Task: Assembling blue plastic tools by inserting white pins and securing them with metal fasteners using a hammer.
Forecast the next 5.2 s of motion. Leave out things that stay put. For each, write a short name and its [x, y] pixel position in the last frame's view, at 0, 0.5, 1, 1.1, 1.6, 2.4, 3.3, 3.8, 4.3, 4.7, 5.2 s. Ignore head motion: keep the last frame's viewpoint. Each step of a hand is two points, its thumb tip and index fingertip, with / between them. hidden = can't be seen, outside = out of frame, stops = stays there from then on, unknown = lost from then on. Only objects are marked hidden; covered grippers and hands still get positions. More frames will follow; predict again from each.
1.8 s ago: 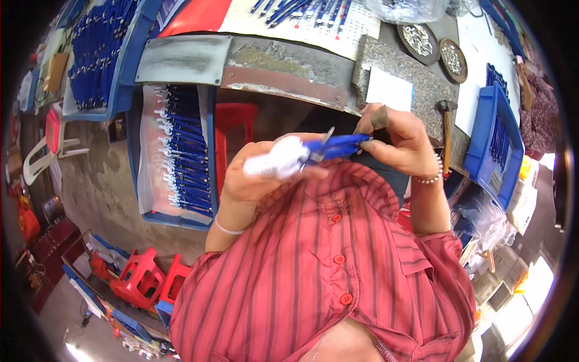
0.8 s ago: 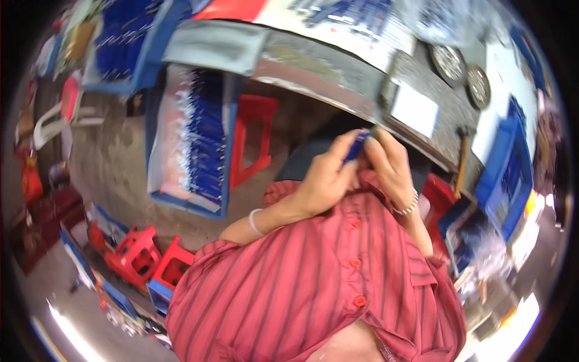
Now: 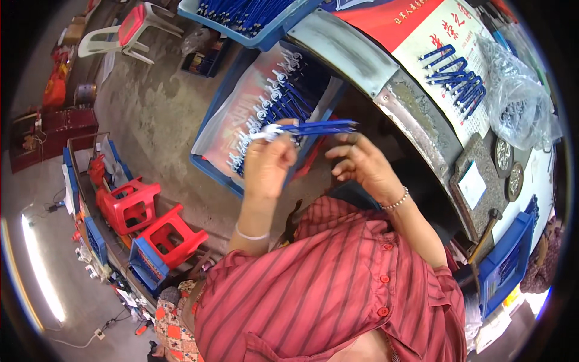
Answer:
blue drawing compass with white head: [306, 129] [273, 96] [285, 93] [283, 94] hidden hidden hidden hidden hidden hidden hidden
blue compass body: hidden hidden hidden hidden hidden [418, 30] [411, 178] [444, 178] [463, 197] [457, 209] [452, 221]
left hand: [288, 138]/[290, 123] [264, 88]/[262, 89] [280, 86]/[271, 80] [278, 89]/[265, 79] [346, 100]/[342, 81] [427, 38]/[423, 35] [417, 188]/[424, 168] [450, 188]/[459, 167] [466, 204]/[475, 189] [462, 213]/[466, 201] [459, 222]/[461, 217]
right hand: [354, 147]/[344, 142] [400, 196]/[395, 193] [403, 199]/[398, 200] [403, 198]/[398, 200] [405, 195]/[400, 199] [435, 228]/[436, 220] [491, 98]/[491, 94] [513, 132]/[514, 118] [466, 213]/[464, 200] [480, 214]/[471, 203] [488, 215]/[484, 205]

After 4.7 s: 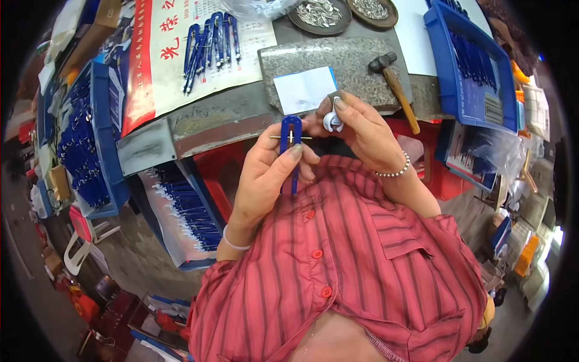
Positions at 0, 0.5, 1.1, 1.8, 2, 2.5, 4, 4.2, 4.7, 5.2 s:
blue compass body: [290, 149] [308, 158] [311, 163] [314, 155] [318, 152] [322, 144] [301, 132] [299, 132] [293, 131] [288, 137]
white plastic compass head: [333, 120] [331, 111] [319, 128] [325, 118] [329, 117] [333, 109] [308, 96] [305, 97] [299, 100] [290, 105]
left hand: [295, 149]/[301, 124] [312, 152]/[322, 136] [317, 157]/[327, 138] [319, 149]/[327, 125] [323, 147]/[331, 127] [327, 140]/[334, 120] [307, 129]/[311, 101] unknown
right hand: [334, 109]/[317, 111] [344, 97]/[332, 93] [325, 112]/[315, 110] [334, 102]/[320, 104] [338, 97]/[320, 102] [343, 89]/[324, 98] [331, 15]/[335, 16] [328, 5]/[326, 1] outside [332, 22]/[323, 12]

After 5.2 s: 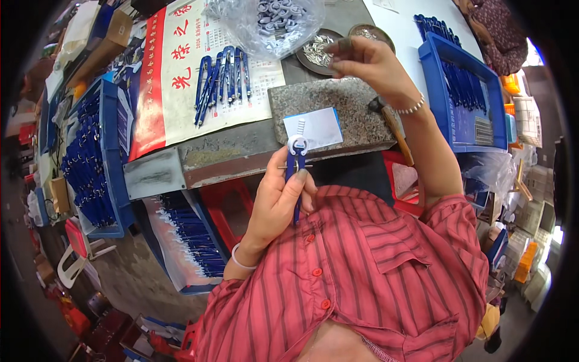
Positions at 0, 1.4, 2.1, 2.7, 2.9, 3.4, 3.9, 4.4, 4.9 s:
blue compass body: [295, 173] [308, 170] [307, 164] [315, 171] [321, 175] [323, 175] [327, 185] [324, 180] [320, 172]
white plastic compass head: [298, 143] [314, 139] [314, 139] [322, 146] [330, 149] [332, 149] [339, 153] [333, 149] [329, 141]
small metal pin: [331, 62] [316, 146] [312, 151] [319, 155] hidden hidden hidden hidden hidden
left hand: [302, 174]/[297, 145] [315, 171]/[314, 145] [315, 171]/[303, 143] [322, 179]/[313, 148] [327, 180]/[321, 150] [331, 181]/[328, 152] [332, 184]/[341, 167] [329, 180]/[336, 160] [326, 172]/[330, 151]
right hand: [337, 64]/[329, 53] [321, 151]/[323, 144] [318, 152]/[322, 146] [325, 163]/[331, 146] [328, 165]/[339, 117] [332, 158]/[321, 144] [346, 143]/[325, 148] [340, 143]/[321, 146] [331, 136]/[317, 130]

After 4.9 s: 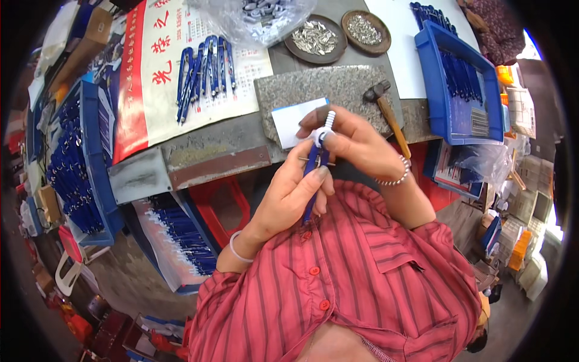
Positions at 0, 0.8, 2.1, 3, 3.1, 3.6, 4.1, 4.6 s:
blue compass body: [314, 169] [295, 166] [302, 167] [301, 164] [302, 164] [308, 164] [319, 175] [301, 166]
white plastic compass head: [323, 136] [300, 129] [306, 130] [308, 134] [309, 135] [316, 137] [331, 147] [304, 134]
left hand: [320, 169]/[324, 145] [298, 165]/[298, 135] [307, 164]/[305, 136] [308, 168]/[297, 135] [309, 168]/[298, 135] [313, 170]/[305, 138] [327, 180]/[326, 150] [307, 160]/[318, 150]
right hand: [325, 131]/[310, 123] [331, 29]/[334, 25] [326, 147]/[322, 135] [329, 146]/[323, 132] [328, 147]/[323, 132] [331, 150]/[328, 117] [327, 159]/[316, 142] [376, 121]/[385, 101]

